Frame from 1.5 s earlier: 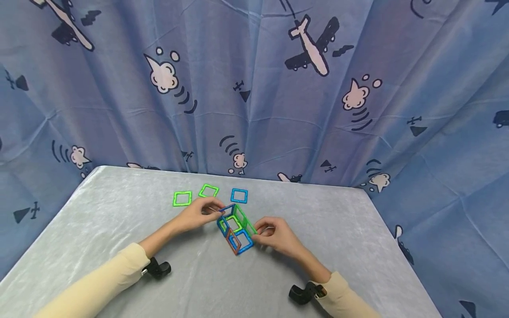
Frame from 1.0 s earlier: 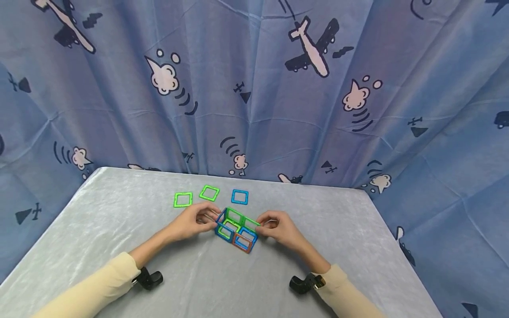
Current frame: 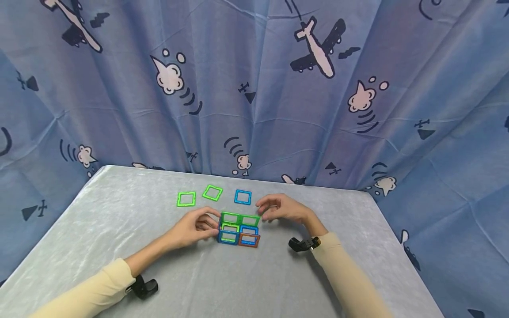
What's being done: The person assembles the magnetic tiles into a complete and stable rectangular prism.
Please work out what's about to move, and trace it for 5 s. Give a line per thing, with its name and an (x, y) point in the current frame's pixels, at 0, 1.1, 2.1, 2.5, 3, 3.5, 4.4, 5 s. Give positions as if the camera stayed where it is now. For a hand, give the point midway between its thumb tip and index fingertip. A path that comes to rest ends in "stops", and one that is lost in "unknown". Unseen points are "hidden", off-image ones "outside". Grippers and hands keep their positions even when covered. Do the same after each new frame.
blue square magnetic tile: (243, 197) (243, 197) (253, 200) (264, 200) (274, 208) (276, 217) (274, 227) (269, 230)
right hand: (268, 210) (252, 203) (264, 203) (275, 201) (287, 203) (289, 212) (288, 223) (282, 228)

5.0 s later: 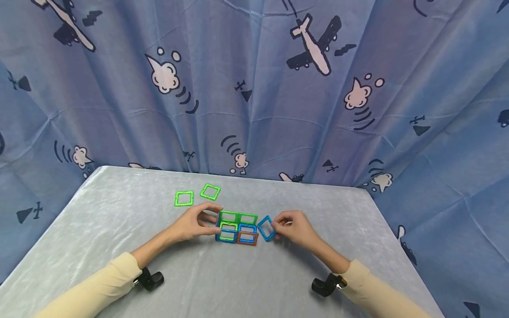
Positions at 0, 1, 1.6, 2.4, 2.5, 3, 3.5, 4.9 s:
right hand: (280, 226) (273, 226) (271, 228) (270, 228) (270, 228) (268, 229) (267, 230) (268, 222)

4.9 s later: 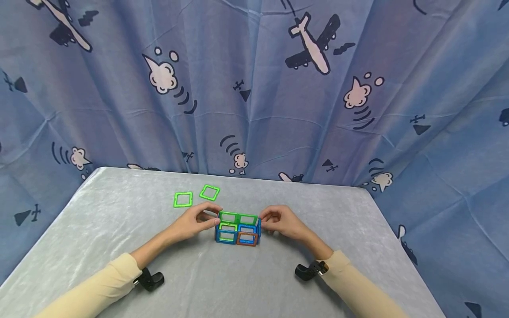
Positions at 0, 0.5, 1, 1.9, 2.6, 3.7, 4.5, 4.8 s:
left hand: (229, 215) (231, 213) (236, 213) (253, 216) (254, 217) (220, 202) (197, 201) (195, 204)

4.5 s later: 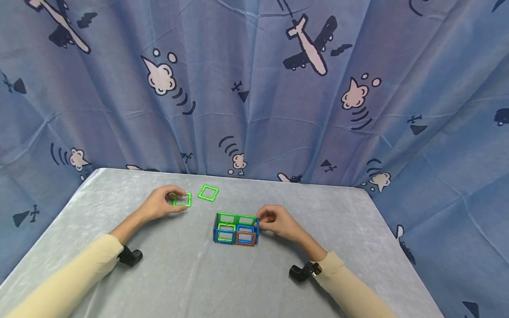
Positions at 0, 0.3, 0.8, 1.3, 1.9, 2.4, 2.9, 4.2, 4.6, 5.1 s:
green square magnetic tile: (182, 201) (182, 200) (183, 199) (192, 201) (211, 208) (219, 214) (226, 218) stops
left hand: (196, 202) (194, 204) (194, 205) (203, 207) (222, 215) (229, 221) (236, 227) (225, 207) (213, 200) (214, 198)

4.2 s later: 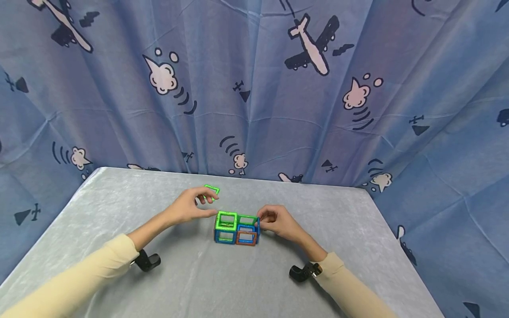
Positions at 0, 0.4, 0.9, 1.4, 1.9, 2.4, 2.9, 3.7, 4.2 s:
green square magnetic tile: (211, 192) (211, 192) (211, 192) (209, 193) (209, 192) (208, 193) (203, 195) (212, 199) (223, 202)
left hand: (226, 206) (214, 200) (215, 197) (218, 197) (218, 199) (218, 198) (214, 199) (224, 204) (235, 208)

